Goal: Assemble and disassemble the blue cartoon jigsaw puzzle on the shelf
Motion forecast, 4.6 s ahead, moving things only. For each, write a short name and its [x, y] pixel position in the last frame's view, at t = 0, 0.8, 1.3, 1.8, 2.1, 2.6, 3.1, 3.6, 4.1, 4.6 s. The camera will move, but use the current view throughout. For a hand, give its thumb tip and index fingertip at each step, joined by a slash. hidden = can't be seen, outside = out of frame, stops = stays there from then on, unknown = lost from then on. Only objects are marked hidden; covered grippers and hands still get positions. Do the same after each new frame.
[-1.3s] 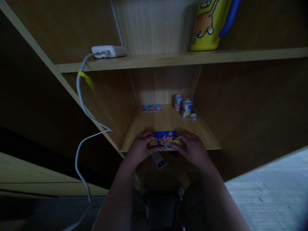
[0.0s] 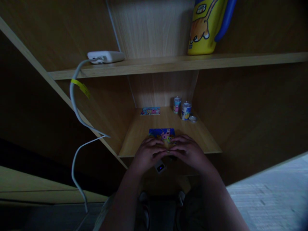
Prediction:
left hand: [166, 154]/[167, 153] [161, 144]/[162, 145] [162, 145]/[163, 146] [163, 147]/[163, 147] [163, 147]/[163, 146] stops
right hand: [170, 153]/[170, 152] [182, 139]/[177, 140] [171, 150]/[162, 148] [184, 138]/[181, 137] [188, 135]/[187, 133] [186, 136]/[186, 132] [185, 136]/[186, 132] [185, 136]/[186, 132] [185, 135]/[189, 129] [185, 136]/[187, 130]

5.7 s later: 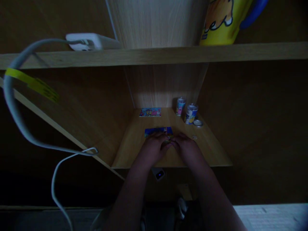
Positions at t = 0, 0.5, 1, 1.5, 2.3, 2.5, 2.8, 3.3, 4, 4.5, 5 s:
right hand: [173, 141]/[171, 144] [173, 144]/[171, 143] [169, 146]/[169, 142] [169, 143]/[169, 143] [170, 143]/[170, 145] [169, 145]/[168, 143] [173, 142]/[169, 142] [180, 137]/[177, 136] [185, 137]/[182, 137] [177, 140]/[179, 141] [179, 138]/[178, 139]

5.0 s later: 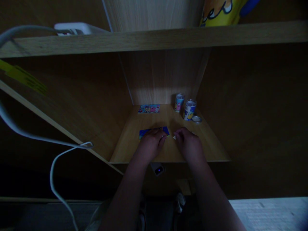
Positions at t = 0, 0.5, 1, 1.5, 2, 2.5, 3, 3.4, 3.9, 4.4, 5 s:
left hand: [165, 138]/[166, 138] [164, 138]/[166, 138] [165, 138]/[167, 139] [164, 138]/[167, 139] [164, 138]/[167, 138] [165, 138]/[167, 138] [164, 138]/[167, 138] [166, 138]/[169, 139] [170, 142]/[168, 139] [169, 144]/[169, 140] [168, 141]/[170, 136]
right hand: [177, 134]/[176, 135] [178, 134]/[176, 134] [177, 136]/[175, 137] [180, 136]/[176, 137] [181, 135]/[177, 135] [182, 131]/[183, 134] [186, 132]/[182, 131] [168, 141]/[167, 137] [169, 141]/[167, 140] [172, 140]/[166, 140] [172, 138]/[168, 139]

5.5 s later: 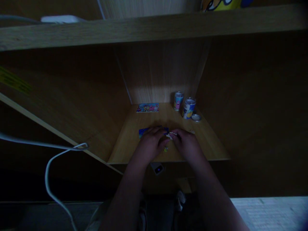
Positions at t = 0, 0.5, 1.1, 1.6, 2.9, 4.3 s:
left hand: [168, 140]/[169, 134] [169, 139]/[168, 142] [169, 140]/[168, 143] [166, 138]/[165, 142] [167, 140]/[166, 142] [170, 144]/[171, 143]
right hand: [172, 135]/[169, 137] [170, 136]/[168, 137] [172, 135]/[170, 137] [175, 132]/[172, 135] [178, 136]/[179, 140] [172, 143]/[171, 143]

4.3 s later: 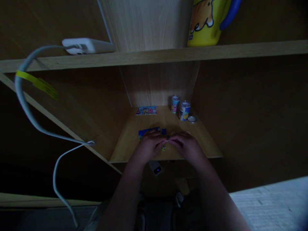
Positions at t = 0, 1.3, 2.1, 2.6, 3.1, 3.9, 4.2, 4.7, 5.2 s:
left hand: [168, 143]/[169, 142] [166, 140]/[169, 140] stops
right hand: [170, 142]/[169, 142] [172, 141]/[170, 141] [181, 133]/[180, 133] [177, 135]/[179, 133] [179, 135]/[178, 136] [171, 139]/[173, 139] [176, 134]/[175, 136] [176, 135]/[175, 136] [171, 138]/[170, 137]

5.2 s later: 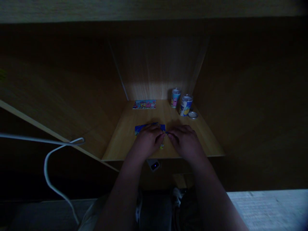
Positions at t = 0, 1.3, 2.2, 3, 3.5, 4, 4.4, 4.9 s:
blue cartoon jigsaw puzzle: [150, 128] [150, 128] [150, 128] [150, 128] [150, 129] [152, 128] [157, 128] [160, 129]
left hand: [163, 136]/[163, 139] [163, 136]/[163, 139] [163, 136]/[163, 138] [163, 136]/[163, 138] [155, 131]/[158, 130] [158, 131]/[160, 130] [152, 130]/[156, 127] [152, 131]/[154, 129]
right hand: [170, 135]/[168, 134] [172, 134]/[170, 131] [171, 134]/[173, 127] [180, 131]/[180, 131] [171, 133]/[173, 129] [165, 140]/[167, 129] [163, 148]/[155, 145] [172, 134]/[169, 134]

